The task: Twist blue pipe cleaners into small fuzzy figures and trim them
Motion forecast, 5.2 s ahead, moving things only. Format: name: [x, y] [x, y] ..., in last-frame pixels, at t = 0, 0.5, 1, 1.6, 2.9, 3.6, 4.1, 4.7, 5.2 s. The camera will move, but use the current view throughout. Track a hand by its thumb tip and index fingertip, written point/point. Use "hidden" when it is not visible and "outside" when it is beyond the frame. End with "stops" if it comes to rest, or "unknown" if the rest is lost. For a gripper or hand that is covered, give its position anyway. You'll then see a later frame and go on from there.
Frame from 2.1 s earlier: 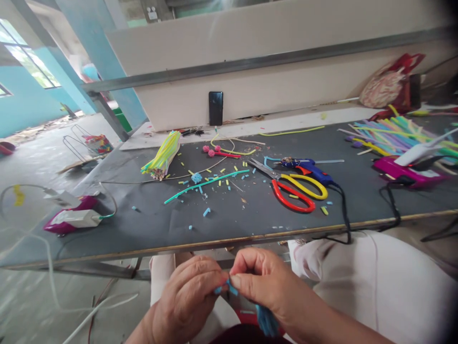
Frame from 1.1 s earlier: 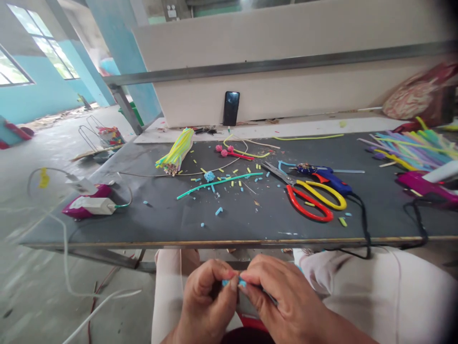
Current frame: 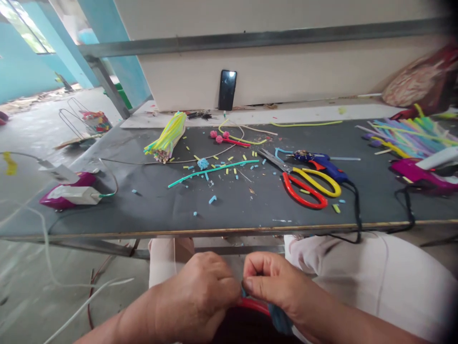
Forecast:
blue pipe cleaner figure with three buds: [245, 290] [239, 275] [248, 294] [246, 287] [251, 190] [272, 194] [283, 192] [286, 197] [286, 191]
left hand: [223, 296]/[230, 316] [236, 281]/[239, 286] [231, 292]/[234, 315] [225, 293]/[229, 315] [238, 229]/[229, 243] [277, 229]/[266, 246] [269, 220]/[272, 234] [255, 224]/[268, 243] [279, 234]/[273, 248]
right hand: [243, 286]/[253, 291] [244, 270]/[254, 283] [249, 286]/[249, 296] [253, 294]/[252, 299] [302, 214]/[285, 219] [267, 196]/[265, 212] [282, 186]/[273, 199] [286, 190]/[277, 201] [287, 184]/[279, 192]

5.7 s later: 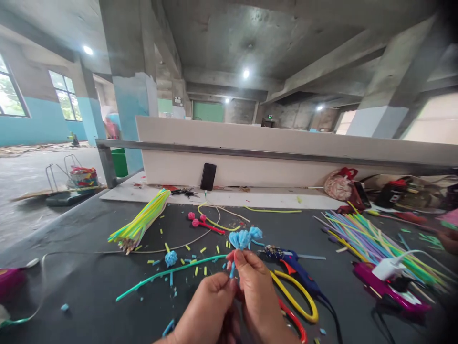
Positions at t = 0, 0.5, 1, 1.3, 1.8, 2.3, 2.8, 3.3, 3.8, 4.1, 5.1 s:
blue pipe cleaner figure with three buds: [239, 250] [224, 260] [221, 265] [222, 266] [230, 268] [220, 268] [226, 274] [225, 276] [224, 269] [231, 270] [224, 270]
left hand: [242, 274]/[239, 301] [216, 251]/[215, 244] [222, 273]/[217, 266] [226, 273]/[219, 269] [233, 279]/[220, 274] [218, 257]/[217, 258] [223, 265]/[216, 265] [222, 264]/[219, 262] [208, 246]/[216, 254] [219, 259]/[222, 261] [220, 265]/[216, 267]

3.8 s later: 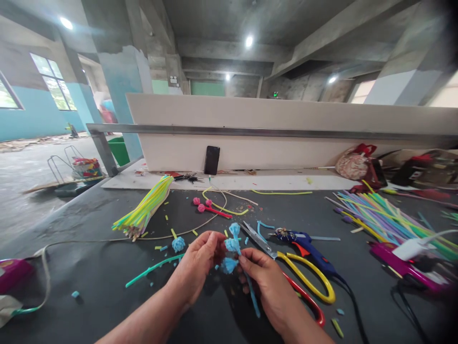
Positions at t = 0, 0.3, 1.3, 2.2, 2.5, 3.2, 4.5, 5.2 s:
left hand: [217, 234]/[226, 241] [230, 247]/[233, 248] [232, 252]/[228, 254] [236, 254]/[236, 263] [234, 254]/[235, 261] [237, 260]/[233, 262] [234, 269]/[229, 273] [239, 263]/[235, 267]
right hand: [237, 256]/[238, 261] [246, 264]/[240, 263] [237, 264]/[236, 267] [236, 258]/[237, 271] [238, 258]/[239, 269] [241, 267]/[241, 273] [249, 250]/[243, 266] [237, 259]/[236, 277]

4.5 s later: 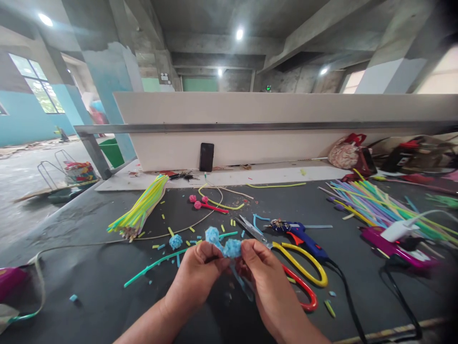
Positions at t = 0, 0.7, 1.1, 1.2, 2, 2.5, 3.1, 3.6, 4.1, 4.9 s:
left hand: [230, 261]/[226, 265] [234, 255]/[231, 259] [228, 243]/[225, 253] [228, 249]/[226, 250] [227, 256]/[226, 251] [229, 248]/[224, 233] [225, 242]/[223, 241] [232, 246]/[228, 249] [235, 256]/[230, 247] [230, 254]/[231, 247]
right hand: [243, 242]/[239, 257] [233, 251]/[233, 268] [235, 263]/[231, 272] [234, 260]/[232, 271] [233, 256]/[232, 271] [227, 255]/[227, 264] [227, 252]/[228, 259] [232, 252]/[232, 264] [228, 255]/[232, 264] [236, 253]/[236, 255]

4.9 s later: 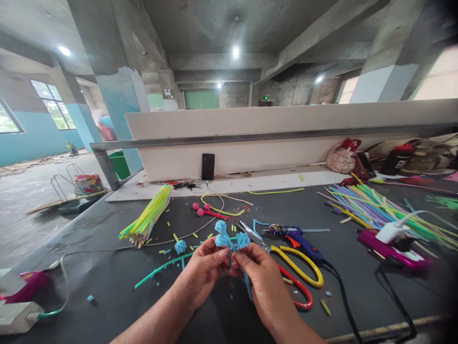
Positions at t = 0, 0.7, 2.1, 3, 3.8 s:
blue pipe cleaner figure with three buds: [231, 247] [217, 242] [211, 241] [227, 260] [219, 255]
left hand: [228, 253]/[229, 247] [222, 245]/[217, 249] [219, 244]/[214, 251] [231, 269]/[228, 269] [227, 261]/[225, 254]
right hand: [233, 252]/[233, 254] [224, 262]/[226, 267] [217, 271]/[218, 290] [229, 267]/[231, 267] [237, 266]/[237, 246]

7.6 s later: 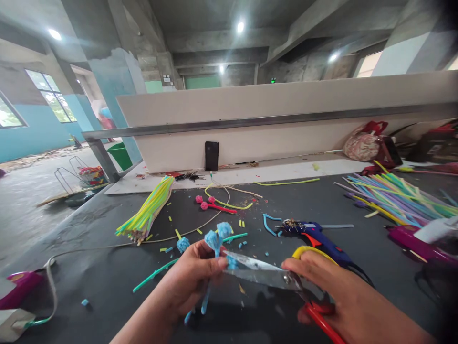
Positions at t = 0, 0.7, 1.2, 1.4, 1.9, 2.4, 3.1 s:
blue pipe cleaner figure with three buds: [217, 253] [195, 239] [199, 236] [204, 241] [206, 240] [220, 237] [218, 299]
scissors with red and yellow handles: [301, 286] [299, 268] [294, 266] [294, 270] [287, 263] [287, 270] [312, 334]
left hand: [228, 259]/[224, 254] [199, 236]/[197, 244] [202, 233]/[204, 244] [207, 237]/[206, 237] [215, 241]/[209, 246] [208, 246]/[214, 252] [220, 321]/[220, 298]
right hand: [303, 302]/[287, 272] [289, 273]/[285, 251] [289, 274]/[284, 252] [285, 277]/[279, 253] [285, 269]/[280, 249] [303, 284]/[280, 249] [224, 315]/[227, 292]

